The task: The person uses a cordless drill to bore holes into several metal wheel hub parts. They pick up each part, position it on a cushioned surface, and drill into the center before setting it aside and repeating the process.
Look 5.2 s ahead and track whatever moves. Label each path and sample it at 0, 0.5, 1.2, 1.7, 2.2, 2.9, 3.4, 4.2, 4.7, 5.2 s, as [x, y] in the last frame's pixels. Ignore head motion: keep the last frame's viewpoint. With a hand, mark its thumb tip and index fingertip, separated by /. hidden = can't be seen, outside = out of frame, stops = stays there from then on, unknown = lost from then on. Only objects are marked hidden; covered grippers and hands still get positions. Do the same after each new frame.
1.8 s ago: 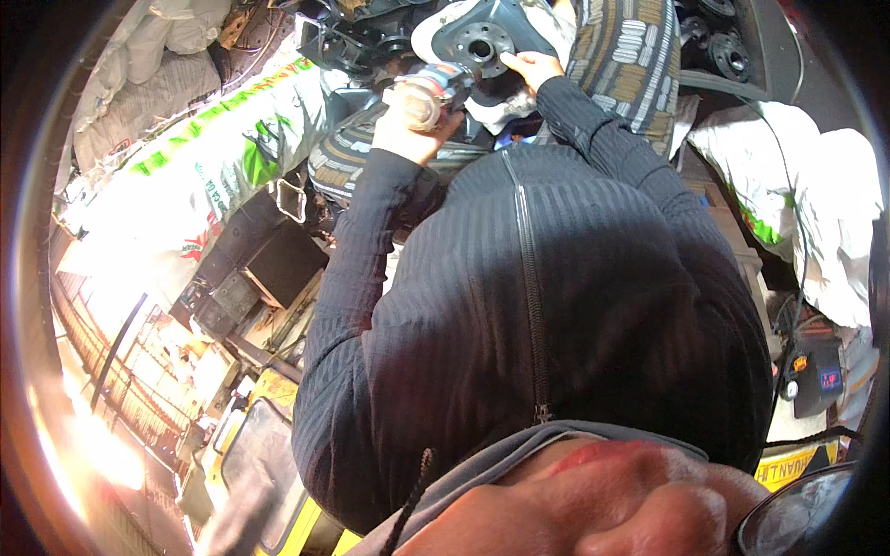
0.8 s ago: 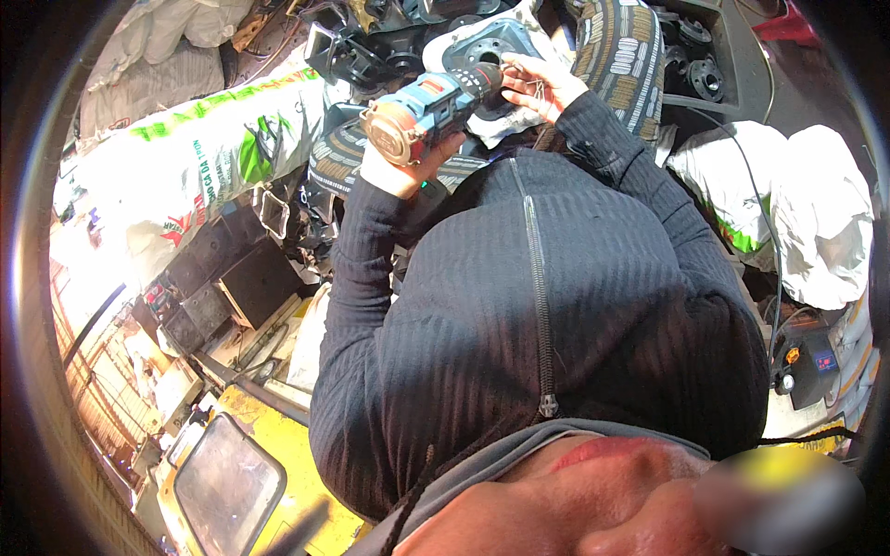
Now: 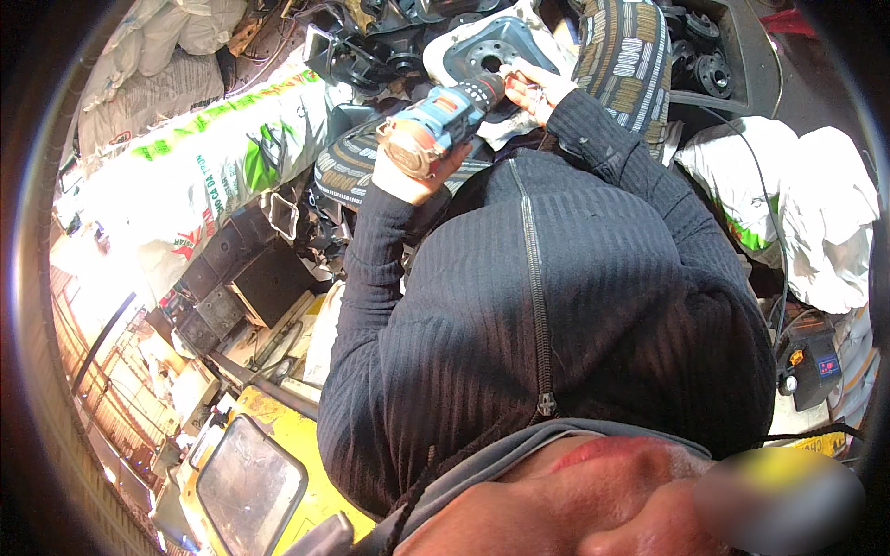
blue cordless drill: [437, 121] [433, 101] [445, 62] [447, 71] [448, 154] [459, 193] stops
dark square horn-shaped part with flange: [489, 57] [489, 57] [498, 68] [499, 72] [491, 67] [337, 68] [330, 78] [356, 83] stops
dark square horn-shaped part: hidden hidden hidden hidden hidden [349, 146] [352, 125] [497, 54] [504, 63] [504, 63]
round perforated metal flange: hidden hidden hidden hidden hidden hidden hidden hidden [706, 68] [633, 8]
left hand: [468, 152]/[451, 110] [462, 132]/[445, 91] [457, 89]/[446, 68] [456, 89]/[449, 68] [445, 184]/[428, 157] [361, 156]/[356, 156] [349, 131]/[348, 138] [522, 80]/[540, 54] [466, 101]/[458, 77] [450, 222]/[444, 182]
right hand: [519, 64]/[513, 70] [520, 63]/[509, 71] [502, 75]/[510, 77] [503, 78]/[512, 77] [507, 65]/[514, 66] [331, 50]/[346, 42] [329, 59]/[335, 56] [744, 19]/[733, 9] [706, 79]/[711, 77] [644, 29]/[645, 19]

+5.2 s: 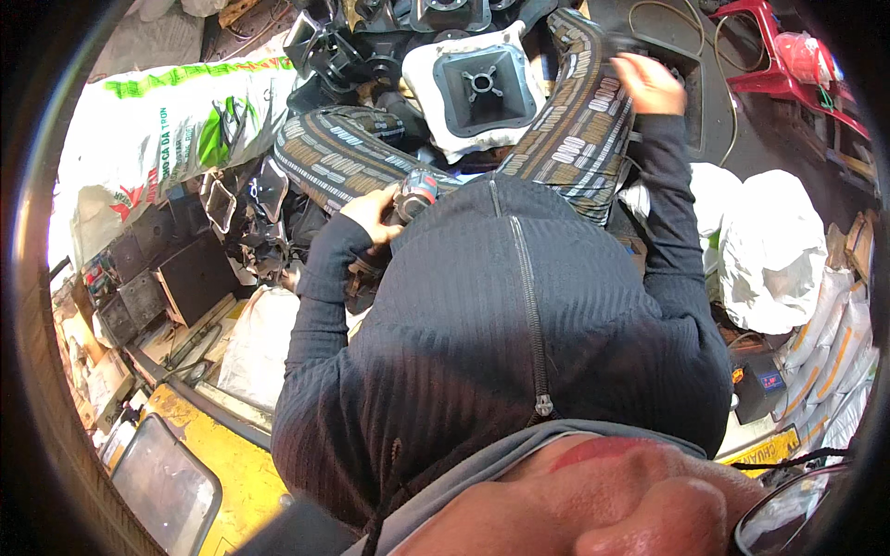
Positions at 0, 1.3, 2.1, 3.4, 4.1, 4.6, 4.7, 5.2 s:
blue cordless drill: [414, 195] [384, 137] [411, 127] [413, 144] [403, 88] [406, 69] [405, 68] [411, 60]
round perforated metal flange: [616, 50] [479, 78] [479, 78] [479, 78] [478, 85] [469, 83] stops
handful of small screws: hidden [513, 94] [505, 106] [504, 123] hidden hidden hidden hidden
left hand: [398, 225]/[398, 183] [410, 174]/[393, 145] [435, 165]/[422, 120] [435, 177]/[425, 118] [411, 108]/[406, 80] [429, 89]/[414, 68] [428, 94]/[420, 62] [433, 86]/[429, 51]
right hand: [622, 69]/[625, 61] [510, 73]/[491, 69] [509, 76]/[477, 73] [489, 90]/[478, 97] [505, 88]/[505, 95] [487, 75]/[494, 87] [486, 73]/[492, 86] [480, 72]/[486, 84]

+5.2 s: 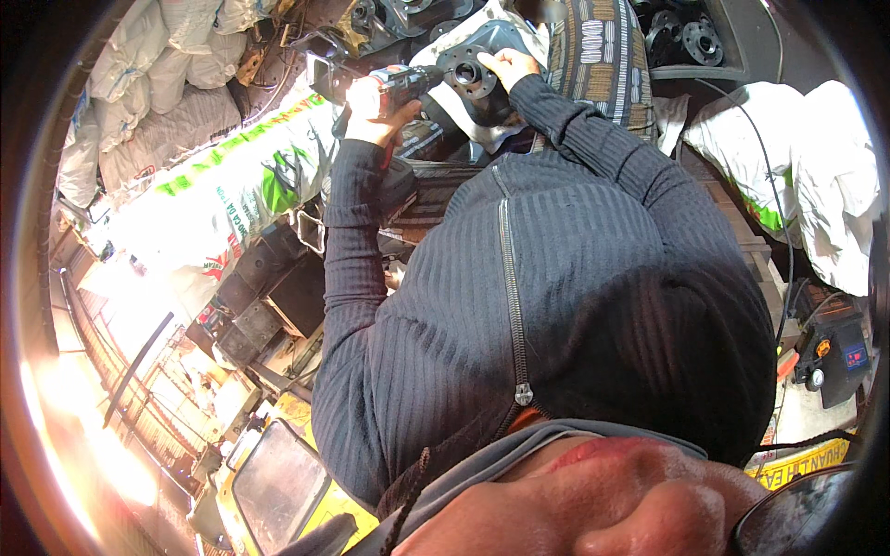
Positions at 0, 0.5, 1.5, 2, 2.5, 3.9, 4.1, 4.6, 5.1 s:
blue cordless drill: [391, 89] [408, 88] [401, 93] [431, 131] [408, 145] [451, 123] [456, 106] [449, 93] [465, 65]
dark square horn-shaped part: [483, 69] [489, 69] [487, 71] [477, 63] [477, 63] [477, 63] [489, 60] [491, 59] [505, 53]
left hand: [420, 106]/[404, 73] [427, 113]/[415, 76] [434, 114]/[413, 82] [460, 162]/[434, 123] [444, 172]/[425, 136] [467, 148]/[437, 117] [465, 132]/[443, 103] [455, 119]/[439, 98] [457, 90]/[451, 68]
right hand: [477, 60]/[492, 66] [488, 63]/[505, 64] [501, 58]/[513, 58] [529, 56]/[493, 61] [500, 79]/[492, 80] [504, 85]/[497, 90] [498, 95]/[498, 104] [489, 101]/[499, 107] [490, 95]/[500, 96]

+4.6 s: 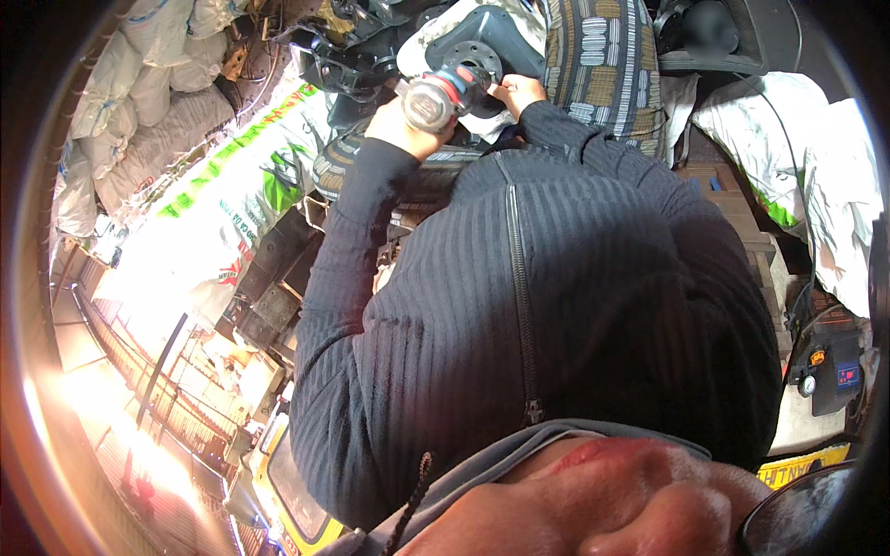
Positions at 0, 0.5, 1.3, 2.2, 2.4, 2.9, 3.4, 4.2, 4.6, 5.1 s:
blue cordless drill: [441, 96] [455, 69] [421, 77] [417, 126] [419, 128] [413, 114] [409, 112] [409, 111] [418, 98] [413, 97]
left hand: [449, 125]/[432, 101] [448, 98]/[440, 72] [434, 111]/[430, 70] [443, 155]/[420, 119] [447, 152]/[424, 123] [438, 140]/[417, 106] [435, 133]/[408, 105] [437, 132]/[411, 104] [438, 125]/[412, 91] [431, 124]/[412, 93]
right hand: [486, 90]/[497, 95] [486, 85]/[497, 84] [490, 66]/[495, 59] [504, 35]/[506, 45] [507, 37]/[507, 42] [509, 36]/[510, 44] [488, 36]/[495, 37] [486, 27]/[494, 31] [486, 27]/[492, 32] [488, 29]/[498, 41]

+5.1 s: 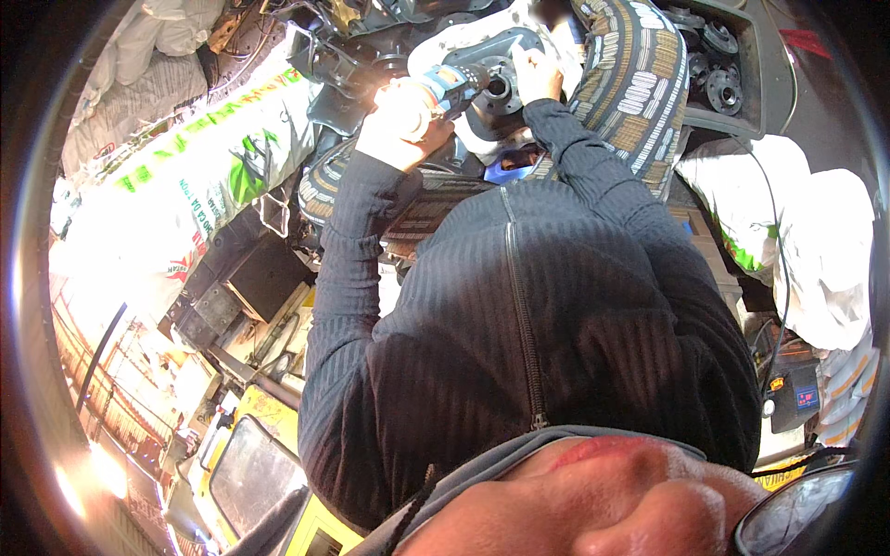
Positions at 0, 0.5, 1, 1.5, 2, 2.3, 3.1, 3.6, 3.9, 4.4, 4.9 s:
blue cordless drill: [431, 100] [401, 114] [387, 118] [415, 99] [439, 87] [443, 91] [425, 196] [394, 207] [394, 218] [401, 210] [406, 207]
dark square horn-shaped part: [494, 67] [486, 74] [483, 75] [478, 69] [483, 63] [481, 64] [481, 85] stops
round perforated metal flange: [496, 86] [487, 85] [476, 93] [474, 90] [479, 92] [478, 93] [488, 87] stops
handful of small screws: hidden hidden hidden hidden hidden hidden [520, 99] [490, 112] [505, 153] [518, 146] [523, 146]
left hand: [444, 133]/[431, 96] [422, 144]/[403, 102] [414, 144]/[394, 105] [436, 123]/[421, 92] [442, 111]/[430, 87] [452, 119]/[439, 94] [451, 224]/[432, 185] [420, 233]/[401, 199] [422, 245]/[407, 213] [427, 237]/[415, 208] [421, 228]/[418, 209]
right hand: [515, 48]/[518, 63] [496, 54]/[509, 71] [495, 58]/[504, 76] [499, 57]/[501, 75] [498, 61]/[498, 74] [497, 63]/[497, 76] [528, 74]/[505, 72] [481, 81]/[456, 84] [495, 112]/[476, 131] [498, 123]/[492, 122] [499, 128]/[491, 131]

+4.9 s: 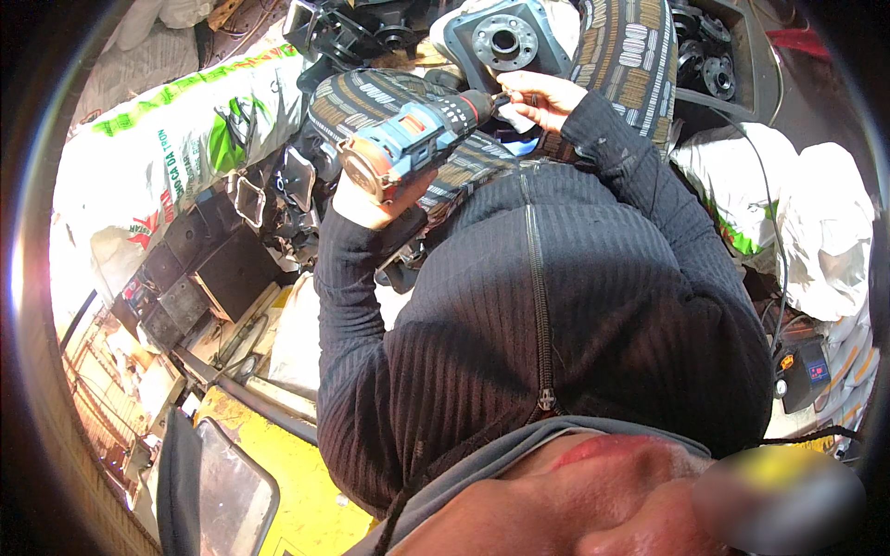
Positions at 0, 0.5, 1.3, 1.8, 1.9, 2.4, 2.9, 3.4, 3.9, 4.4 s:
blue cordless drill: [410, 140] [417, 142] [442, 87] [443, 90] [449, 90] [442, 79] [448, 74] [443, 92] [447, 121] [439, 125]
left hand: [424, 168]/[424, 141] [417, 178]/[423, 125] [450, 120]/[434, 85] [447, 119]/[435, 87] [456, 122]/[447, 76] [447, 104]/[436, 85] [448, 101]/[440, 69] [469, 128]/[463, 87] [464, 160]/[456, 120] [444, 163]/[456, 115]
right hand: [511, 79]/[502, 84] [501, 74]/[497, 81] [516, 56]/[513, 69] [519, 63]/[517, 77] [519, 63]/[517, 76] [516, 59]/[516, 75] [518, 58]/[516, 73] [540, 75]/[532, 56] [535, 106]/[522, 63] [547, 130]/[507, 99]

